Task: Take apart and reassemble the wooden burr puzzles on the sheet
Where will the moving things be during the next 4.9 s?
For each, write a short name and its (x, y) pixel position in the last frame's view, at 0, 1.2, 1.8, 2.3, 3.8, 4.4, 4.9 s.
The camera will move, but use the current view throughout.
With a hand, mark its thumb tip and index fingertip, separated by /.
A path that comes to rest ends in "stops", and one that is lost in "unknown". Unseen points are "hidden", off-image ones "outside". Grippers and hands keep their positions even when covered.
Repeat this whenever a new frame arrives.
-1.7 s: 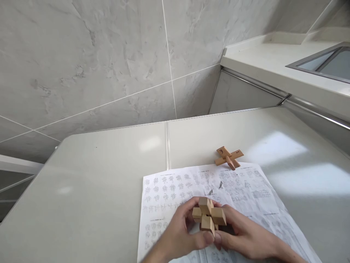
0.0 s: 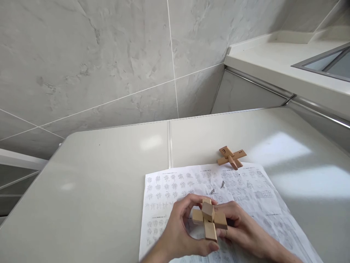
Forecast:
light wooden notched block: (209, 226) (206, 211) (208, 214) (211, 214) (180, 181) (170, 176) (170, 176)
light wooden C-shaped block: (208, 212) (206, 202) (210, 204) (212, 201) (209, 191) (207, 195) (201, 202)
light wooden notched block with mark: (213, 219) (202, 207) (206, 208) (208, 205) (207, 197) (204, 200) (201, 206)
left hand: (225, 259)/(212, 208) (220, 231)/(202, 199) (222, 233)/(205, 200) (220, 229)/(205, 199) (180, 188)/(180, 174) (194, 209)/(193, 193) (198, 211)/(200, 208)
right hand: (210, 231)/(228, 241) (210, 207)/(205, 207) (214, 207)/(211, 209) (215, 205)/(212, 207) (215, 198)/(211, 201) (213, 200)/(207, 200) (208, 206)/(204, 205)

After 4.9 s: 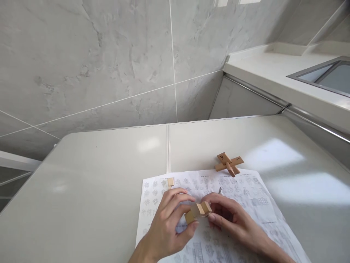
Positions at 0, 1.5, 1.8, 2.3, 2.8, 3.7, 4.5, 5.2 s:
light wooden notched block: (171, 183) (171, 183) (171, 183) (171, 183) (171, 183) (187, 216) (163, 198) (151, 197)
light wooden C-shaped block: (199, 210) (200, 214) (196, 206) (159, 183) (166, 188) (185, 205) (159, 197) (146, 198)
light wooden notched block with mark: (199, 213) (197, 222) (194, 236) (197, 212) (196, 211) (198, 207) (170, 192) (158, 191)
left hand: (196, 219)/(198, 216) (191, 213)/(198, 212) (193, 213)/(196, 212) (158, 182)/(156, 195) (176, 198)/(168, 178) (200, 230)/(194, 194) (174, 201)/(168, 183) (161, 202)/(153, 180)
right hand: (207, 214)/(202, 212) (207, 222)/(207, 222) (200, 237)/(197, 230) (203, 216)/(203, 215) (204, 214)/(202, 215) (201, 217)/(206, 218) (205, 213)/(201, 217) (205, 215)/(203, 221)

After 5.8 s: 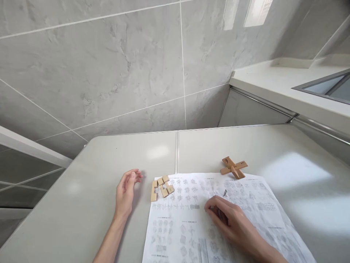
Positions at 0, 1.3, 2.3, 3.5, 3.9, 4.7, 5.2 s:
brown slotted slat with side opening: (234, 168) (234, 168) (234, 168) (202, 210) (200, 221) (202, 217) (203, 217)
brown notched slat marked 1: (235, 172) (235, 172) (235, 172) (205, 212) (201, 223) (201, 216) (199, 217)
brown slotted slat marked 2: (232, 166) (232, 166) (232, 166) (204, 211) (200, 225) (201, 222) (202, 228)
left hand: (134, 173)/(139, 172) (144, 167)/(144, 170) (145, 168)/(147, 171) (198, 231)/(189, 193) (215, 262)/(205, 199) (216, 259)/(202, 200) (217, 262)/(203, 204)
right hand: (209, 210)/(208, 217) (208, 208)/(206, 215) (227, 189)/(232, 172) (213, 212)/(219, 224) (211, 220)/(213, 230) (207, 223)/(202, 214) (208, 221)/(202, 213)

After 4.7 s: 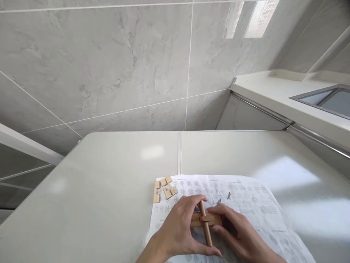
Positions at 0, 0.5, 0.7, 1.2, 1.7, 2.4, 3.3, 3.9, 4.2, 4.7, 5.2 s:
brown slotted slat with side opening: (207, 220) (208, 220) (208, 219) (216, 214) (215, 199) (215, 205) (209, 203) stops
brown notched slat marked 1: (205, 218) (204, 219) (203, 218) (198, 217) (190, 212) (192, 206) (210, 223) (212, 226) (215, 227) (235, 225) (233, 230)
brown slotted slat marked 2: (206, 224) (207, 231) (207, 229) (208, 232) (196, 210) (197, 206) (211, 212) (213, 210) (213, 209) (213, 214) (210, 219)
left hand: outside/(209, 202) outside/(210, 206) outside/(210, 201) outside/(205, 197) (187, 217)/(204, 198) (183, 199)/(205, 199) (219, 248)/(215, 202) (225, 259)/(211, 202) outside/(212, 200) (217, 219)/(219, 207) (217, 219)/(220, 213)
right hand: (213, 225)/(207, 216) (213, 224)/(207, 215) (214, 222)/(208, 212) (223, 217)/(215, 209) (220, 205)/(220, 199) (214, 209)/(212, 203) (218, 228)/(210, 215) (216, 222)/(209, 210) (219, 217)/(211, 210) (218, 219)/(213, 210) (217, 230)/(214, 219)

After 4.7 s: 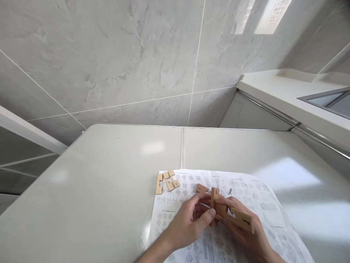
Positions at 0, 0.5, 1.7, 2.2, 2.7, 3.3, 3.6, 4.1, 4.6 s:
brown notched slat marked 1: (235, 217) (233, 221) (222, 206) (220, 205) (220, 205) (221, 206) (221, 206) (221, 207) (220, 204)
brown slotted slat marked 2: (214, 205) (211, 210) (206, 209) (205, 208) (205, 207) (205, 207) (205, 207) (205, 207) (202, 204)
left hand: (218, 210)/(220, 199) (219, 209)/(220, 205) (209, 202)/(216, 199) (208, 200)/(215, 199) (207, 199)/(214, 199) (207, 199)/(213, 199) (207, 200)/(212, 201) (206, 199)/(212, 200) (205, 197)/(210, 199)
right hand: (219, 211)/(214, 202) (217, 221)/(215, 211) (222, 206)/(215, 203) (223, 203)/(216, 203) (223, 203)/(216, 206) (223, 204)/(219, 208) (223, 206)/(220, 207) (223, 206)/(221, 210) (221, 204)/(219, 211)

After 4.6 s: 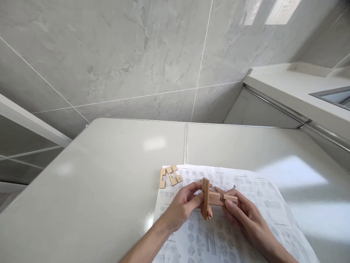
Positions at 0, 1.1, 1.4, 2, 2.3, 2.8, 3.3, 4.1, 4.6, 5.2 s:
brown slotted slat with side opening: (214, 189) (214, 189) (214, 189) (214, 189) (214, 189) (218, 198) (218, 207) (182, 208) (165, 208) (165, 208)
brown notched slat marked 1: (223, 199) (224, 201) (230, 191) (223, 184) (221, 184) (218, 189) (219, 194) (184, 194) (167, 195) (166, 195)
brown slotted slat marked 2: (205, 199) (202, 197) (201, 192) (223, 221) (222, 219) (221, 216) (217, 221) (185, 220) (169, 219) (169, 219)
left hand: (208, 192)/(213, 194) (204, 188)/(207, 193) (201, 185)/(205, 187) (222, 221)/(222, 217) (222, 218)/(220, 216) (216, 212)/(217, 209) (233, 233)/(224, 197) (194, 224)/(188, 194) (156, 193)/(157, 189) (158, 165)/(159, 168)
right hand: (225, 199)/(221, 205) (228, 201)/(226, 208) (234, 192)/(230, 198) (230, 190)/(223, 188) (227, 191)/(222, 186) (226, 193)/(219, 188) (225, 196)/(214, 191) (223, 195)/(218, 191) stops

